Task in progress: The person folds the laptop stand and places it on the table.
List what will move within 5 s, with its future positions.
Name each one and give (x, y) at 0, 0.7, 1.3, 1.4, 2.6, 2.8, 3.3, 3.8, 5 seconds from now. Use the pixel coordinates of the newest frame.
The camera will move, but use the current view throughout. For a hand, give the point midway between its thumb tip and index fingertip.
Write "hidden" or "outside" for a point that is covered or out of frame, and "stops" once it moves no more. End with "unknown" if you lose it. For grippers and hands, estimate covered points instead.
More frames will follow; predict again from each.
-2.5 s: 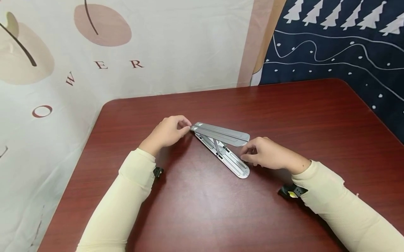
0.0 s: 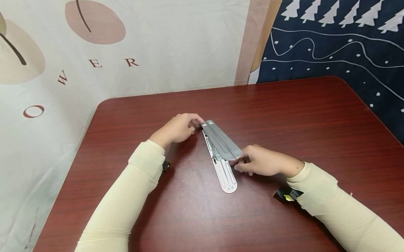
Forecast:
left hand: (192, 126) (198, 127) (196, 126) (195, 126) (200, 140) (201, 141) (203, 144) (204, 145) (205, 147)
right hand: (229, 169) (228, 174) (229, 172) (230, 169) (226, 140) (225, 140) (223, 142) stops

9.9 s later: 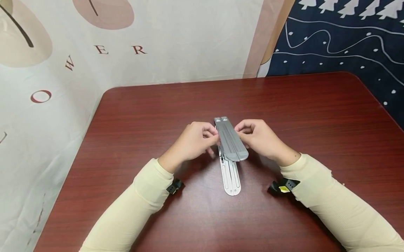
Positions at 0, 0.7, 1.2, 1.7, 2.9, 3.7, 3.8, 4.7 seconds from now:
silver folding laptop stand: (230, 149) (230, 149) (229, 148) (230, 149) (230, 154) (230, 157) stops
left hand: (214, 138) (214, 139) (214, 139) (214, 138) (214, 142) (213, 142) (212, 143) (211, 146)

